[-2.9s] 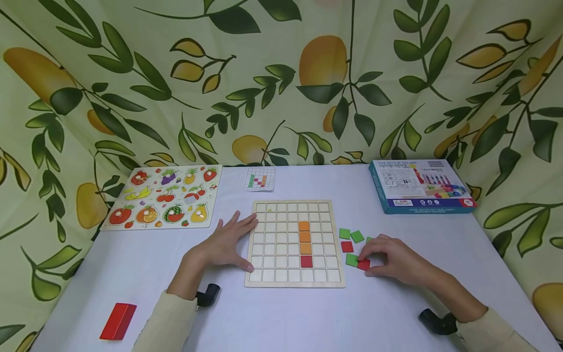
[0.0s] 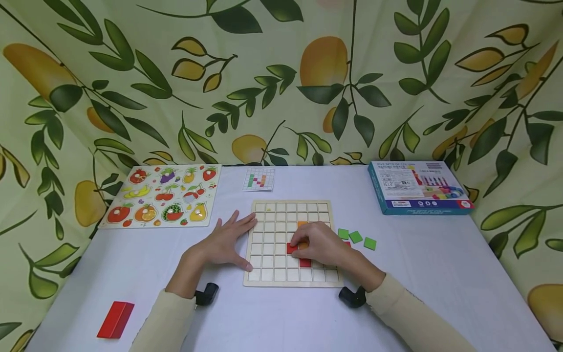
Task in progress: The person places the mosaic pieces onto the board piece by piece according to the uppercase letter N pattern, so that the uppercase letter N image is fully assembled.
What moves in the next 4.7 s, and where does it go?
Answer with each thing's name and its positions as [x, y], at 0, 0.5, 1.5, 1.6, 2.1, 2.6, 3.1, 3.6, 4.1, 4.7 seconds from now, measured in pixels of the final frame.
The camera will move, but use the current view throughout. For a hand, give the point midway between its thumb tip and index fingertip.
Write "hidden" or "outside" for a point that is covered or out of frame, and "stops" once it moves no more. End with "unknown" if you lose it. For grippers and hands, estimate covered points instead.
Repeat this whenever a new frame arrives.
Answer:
right hand: [293, 254] [293, 255] [294, 255] [294, 256] [306, 244] [345, 245] [348, 251] stops

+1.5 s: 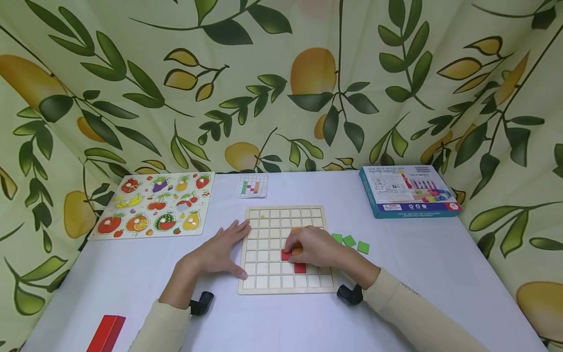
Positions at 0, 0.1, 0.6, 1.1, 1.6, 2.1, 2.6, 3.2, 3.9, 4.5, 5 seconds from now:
red square tile: [339, 250] [339, 250] [339, 250] [339, 250] [339, 252] [340, 251] [340, 252] [341, 250] [324, 237] [290, 240] [276, 242]
right hand: [289, 260] [288, 261] [300, 249] [339, 248] [342, 254] [341, 256] [340, 258] [340, 256] [326, 240] [291, 244] [277, 246]

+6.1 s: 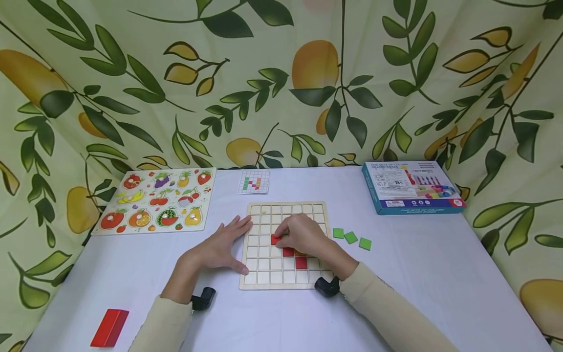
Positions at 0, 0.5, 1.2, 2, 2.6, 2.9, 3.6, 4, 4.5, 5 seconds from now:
green square tile: [338, 233] [338, 233] [338, 233] [338, 233] [338, 233] [338, 233] [338, 233] [338, 225] [317, 223] [285, 226]
right hand: [277, 244] [277, 244] [278, 238] [328, 218] [341, 230] [341, 238] [342, 237] [342, 229] [319, 226] [286, 231]

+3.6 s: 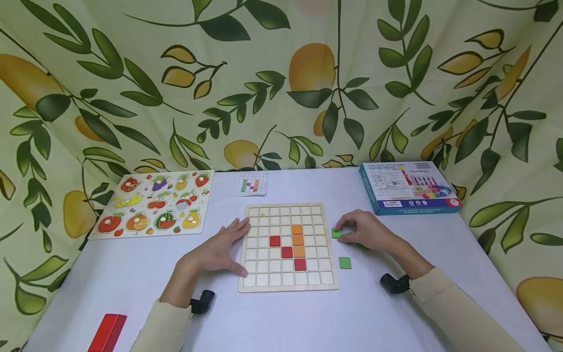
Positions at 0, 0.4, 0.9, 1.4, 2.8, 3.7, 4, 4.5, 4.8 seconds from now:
green square tile: [337, 234] [336, 226] [315, 224] [283, 228] [263, 230] stops
right hand: [341, 238] [341, 230] [318, 227] [285, 233] [263, 235] [262, 236] [264, 236] [285, 221] [309, 219]

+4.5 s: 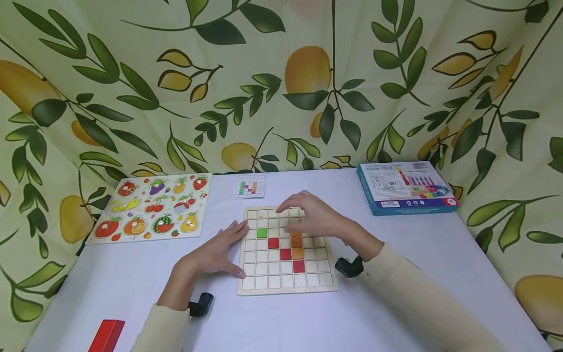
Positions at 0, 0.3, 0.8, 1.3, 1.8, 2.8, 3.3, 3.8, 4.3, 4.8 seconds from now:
green square tile: [347, 239] [347, 239] [347, 239] [347, 239] [347, 239] [347, 237] [336, 232] [314, 233] [289, 240] [268, 244]
right hand: [283, 222] [307, 220] [336, 223] [348, 233] [348, 242] [347, 240] [337, 236] [316, 237] [290, 245] [269, 251]

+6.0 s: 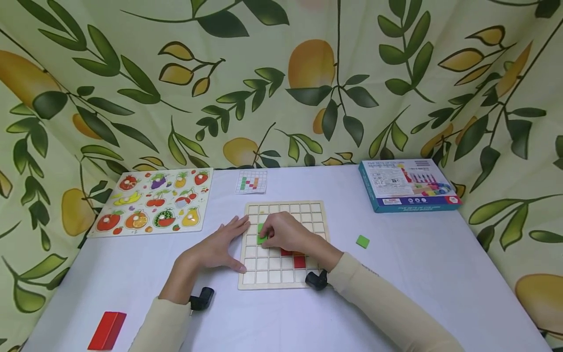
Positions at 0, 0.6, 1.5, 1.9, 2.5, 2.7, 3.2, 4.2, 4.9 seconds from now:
right hand: [263, 246] [263, 247] [277, 242] [301, 237] [348, 240] [360, 243] [366, 247] [362, 246] [364, 243]

